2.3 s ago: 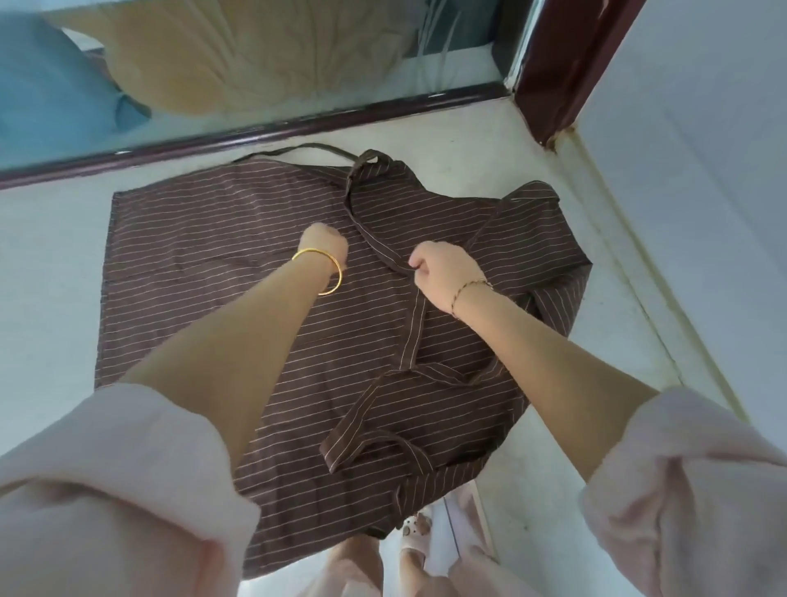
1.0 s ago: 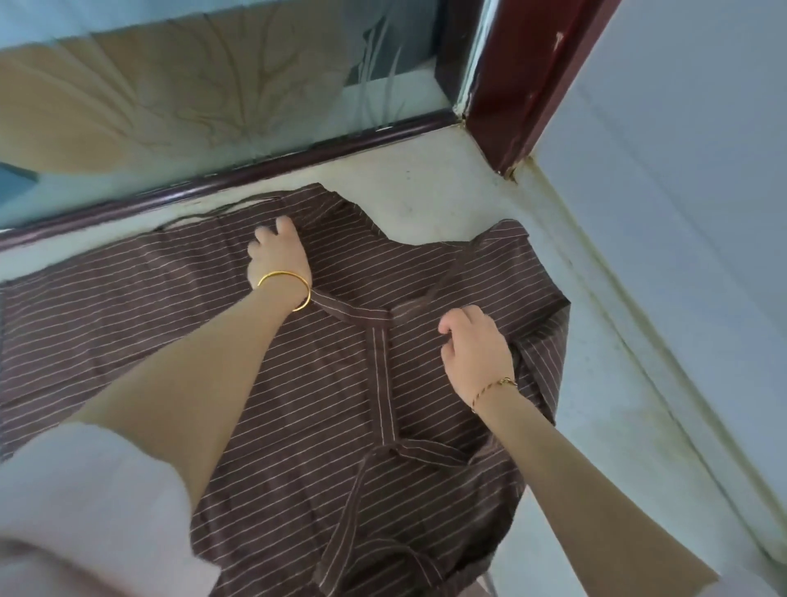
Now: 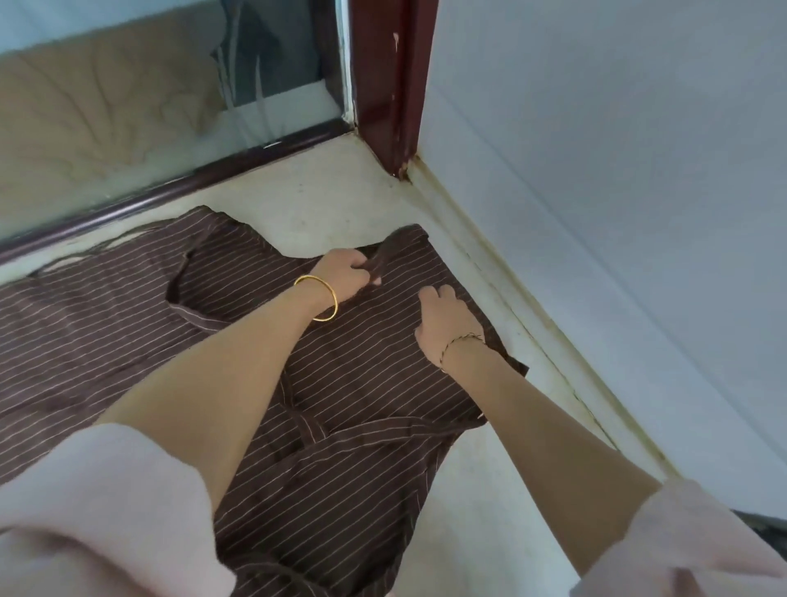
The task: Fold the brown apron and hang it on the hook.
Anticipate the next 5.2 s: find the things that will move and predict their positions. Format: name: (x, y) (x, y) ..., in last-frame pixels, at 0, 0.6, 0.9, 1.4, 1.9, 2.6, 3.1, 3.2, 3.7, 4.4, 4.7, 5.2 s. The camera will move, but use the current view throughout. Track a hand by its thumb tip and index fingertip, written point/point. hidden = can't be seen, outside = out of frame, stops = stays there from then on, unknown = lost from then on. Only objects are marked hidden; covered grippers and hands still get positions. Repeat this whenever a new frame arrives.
brown striped apron: (215, 394) (215, 386) (223, 397) (216, 430) (212, 449) (182, 472) (173, 482) (167, 496) (160, 533) (137, 522) (129, 520) (84, 436)
left hand: (362, 275)/(363, 274) (364, 266)/(361, 244) (443, 420)/(427, 404) (410, 435)/(403, 410) (367, 420)/(356, 412) (271, 487)/(268, 476) (211, 530)/(196, 497) (200, 532)/(182, 516) outside outside outside outside
right hand: (422, 323)/(422, 286) (432, 325)/(421, 290) (538, 355)/(511, 330) (518, 382)/(537, 368) (494, 378)/(497, 362) (324, 438)/(329, 422) (310, 491)/(298, 478) (308, 538)/(295, 534) outside (286, 443)/(284, 433) (268, 403)/(268, 382) (185, 270)/(193, 259)

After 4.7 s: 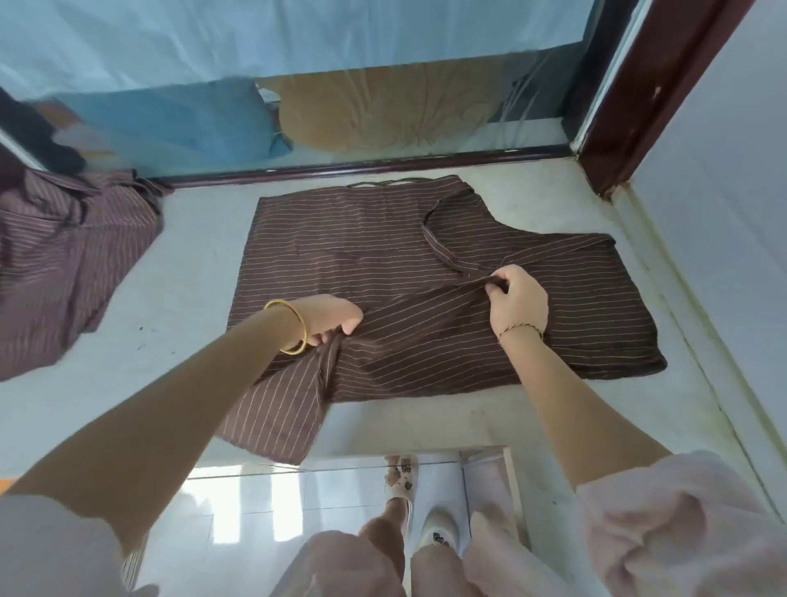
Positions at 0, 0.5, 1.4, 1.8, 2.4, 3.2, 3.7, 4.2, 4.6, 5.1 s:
brown striped apron: (406, 302) (382, 259) (380, 276) (371, 315) (365, 306) (365, 316) (366, 314) (362, 312) (362, 307) (365, 295)
left hand: (345, 330)/(345, 330) (296, 242)/(306, 233) (310, 217)/(299, 217) (301, 244)/(295, 244) (294, 230)/(298, 229) (305, 239)/(301, 238) (303, 238)/(303, 238) (318, 232)/(313, 229) (334, 229)/(330, 226) (353, 218)/(358, 212)
right hand: (494, 278)/(494, 269) (464, 194)/(467, 192) (446, 211)/(457, 201) (413, 230)/(416, 214) (432, 182)/(448, 161) (366, 243)/(370, 239) (373, 238)/(378, 234) (406, 228)/(411, 228) (419, 220)/(432, 225) (449, 223)/(458, 213)

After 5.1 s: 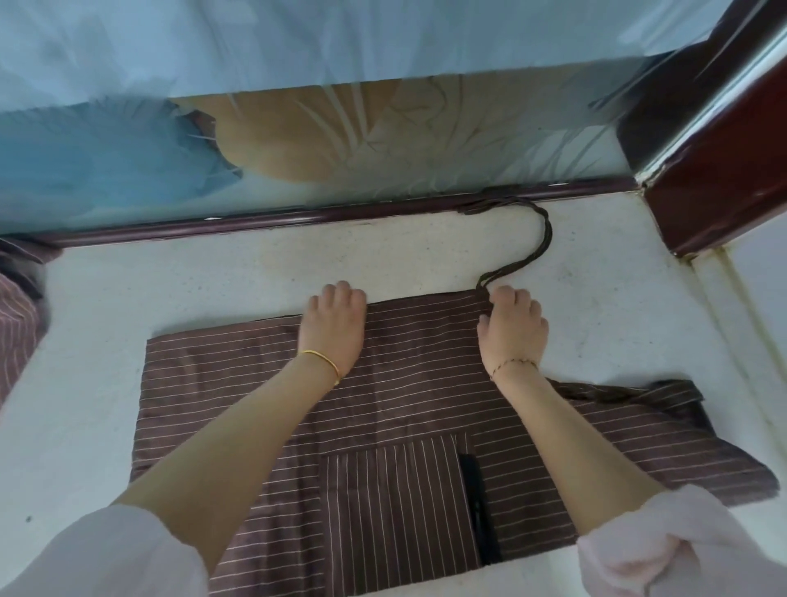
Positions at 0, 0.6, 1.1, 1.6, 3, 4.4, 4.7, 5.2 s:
brown striped apron: (375, 437) (388, 421) (395, 409) (401, 404) (428, 417) (458, 396) (456, 389) (452, 385)
left hand: (348, 312)/(354, 296) (427, 338)/(418, 310) (437, 357)/(433, 339) (406, 425)/(402, 390) (599, 386)/(597, 360) (612, 374)/(598, 364) (598, 364)/(587, 358) (566, 351)/(559, 349)
right hand: (485, 312)/(496, 295) (498, 308)/(511, 312) (481, 330)/(477, 304) (444, 386)/(447, 349) (716, 406)/(710, 391) (707, 374)/(705, 370) (698, 364)/(696, 362) (708, 368)/(700, 360)

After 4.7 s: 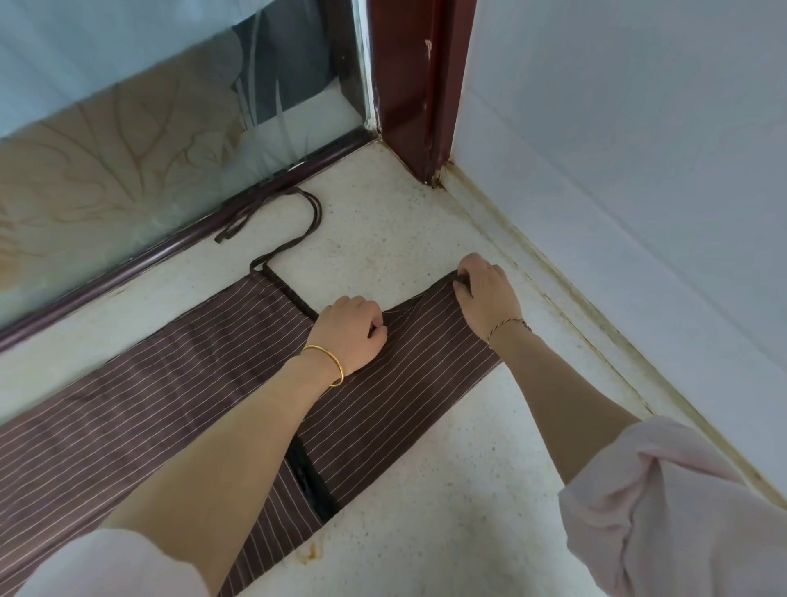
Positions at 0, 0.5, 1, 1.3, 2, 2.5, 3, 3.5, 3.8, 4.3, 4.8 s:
brown striped apron: (207, 431) (210, 427) (223, 431) (223, 431) (223, 431) (209, 440) (161, 437) (216, 479) (233, 487) (234, 491) (248, 476)
left hand: (383, 320)/(379, 318) (357, 321)/(350, 322) (379, 343)/(375, 334) (382, 366)/(376, 329) (204, 333)/(210, 302) (129, 369)/(120, 335) (76, 375)/(80, 354) (105, 585)/(130, 539) outside/(99, 589) outside (297, 450)/(284, 390)
right hand: (461, 277)/(461, 276) (474, 276)/(470, 271) (429, 332)/(433, 309) (432, 340)/(449, 305) (348, 336)/(345, 291) (245, 306)/(220, 276) (224, 267)/(215, 269) (324, 424)/(318, 398) (339, 435)/(337, 410) (350, 442)/(343, 412) (406, 445)/(389, 410)

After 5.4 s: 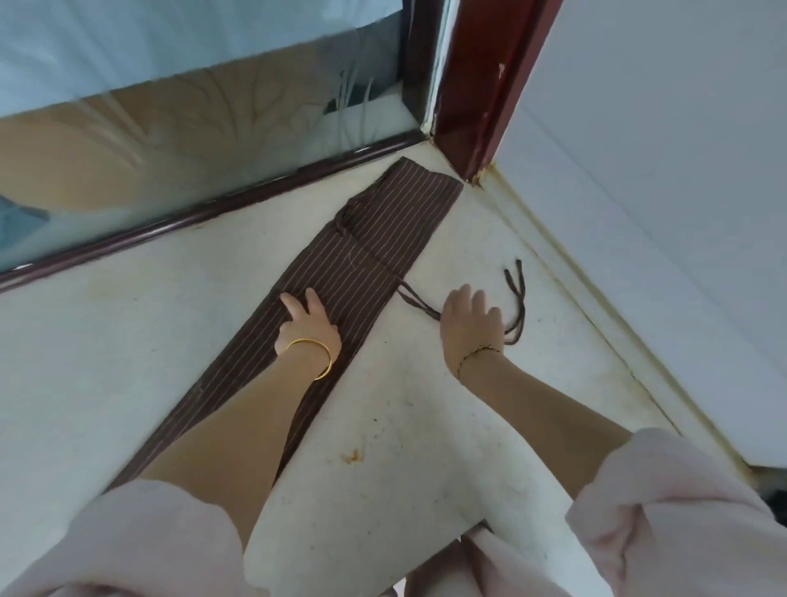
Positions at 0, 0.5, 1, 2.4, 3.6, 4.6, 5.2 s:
brown striped apron: (301, 330) (295, 364) (317, 379) (336, 407) (360, 355) (353, 365) (350, 359)
left hand: (330, 322)/(307, 283) (226, 416)/(228, 399) outside/(242, 560) (345, 365)/(334, 370) (366, 251)/(366, 246) (311, 251)/(315, 239) (353, 288)/(348, 265)
right hand: (460, 342)/(460, 287) (308, 426)/(289, 406) (346, 425)/(340, 386) (407, 412)/(394, 401) (396, 352)/(411, 362) (388, 340)/(405, 347) (386, 334)/(405, 345)

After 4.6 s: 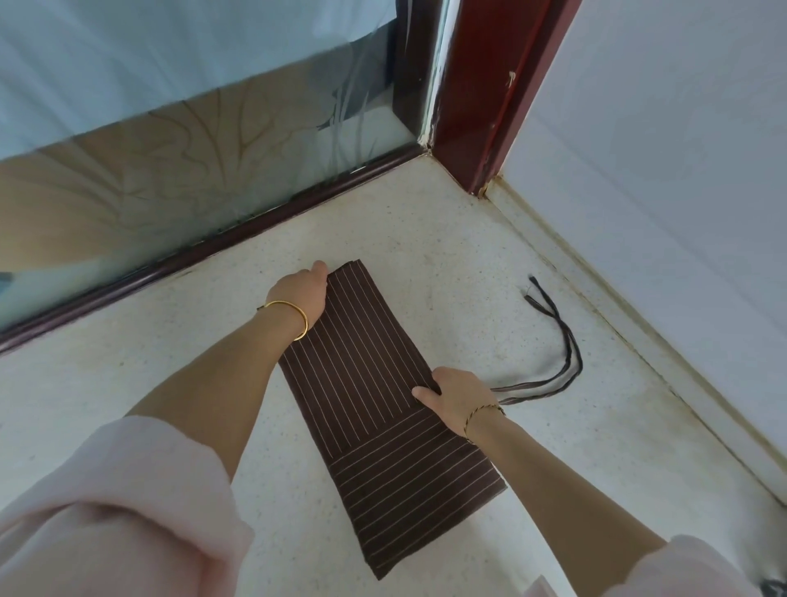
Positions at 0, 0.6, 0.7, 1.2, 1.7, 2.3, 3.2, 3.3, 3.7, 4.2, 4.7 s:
brown striped apron: (375, 412) (370, 405) (370, 404) (369, 398) (368, 378) (370, 378) (376, 379) (376, 379) (374, 373) (365, 422) (353, 402)
left hand: (315, 289)/(318, 274) (367, 326)/(357, 300) (372, 330)/(358, 298) (375, 330)/(356, 297) (379, 307)/(364, 282) (396, 457)/(392, 413) (402, 477)/(388, 463) (425, 501)/(401, 466) (392, 504)/(402, 457) (362, 477)/(387, 448) (306, 388)/(306, 374)
right hand: (412, 382)/(430, 387) (408, 375)/(428, 382) (413, 374)/(427, 372) (452, 433)/(465, 444) (454, 429)/(474, 434) (421, 421)/(408, 382) (418, 425)/(407, 388) (419, 424)/(406, 387) (434, 387)/(406, 378) (445, 396)/(437, 396) (451, 392)/(418, 405)

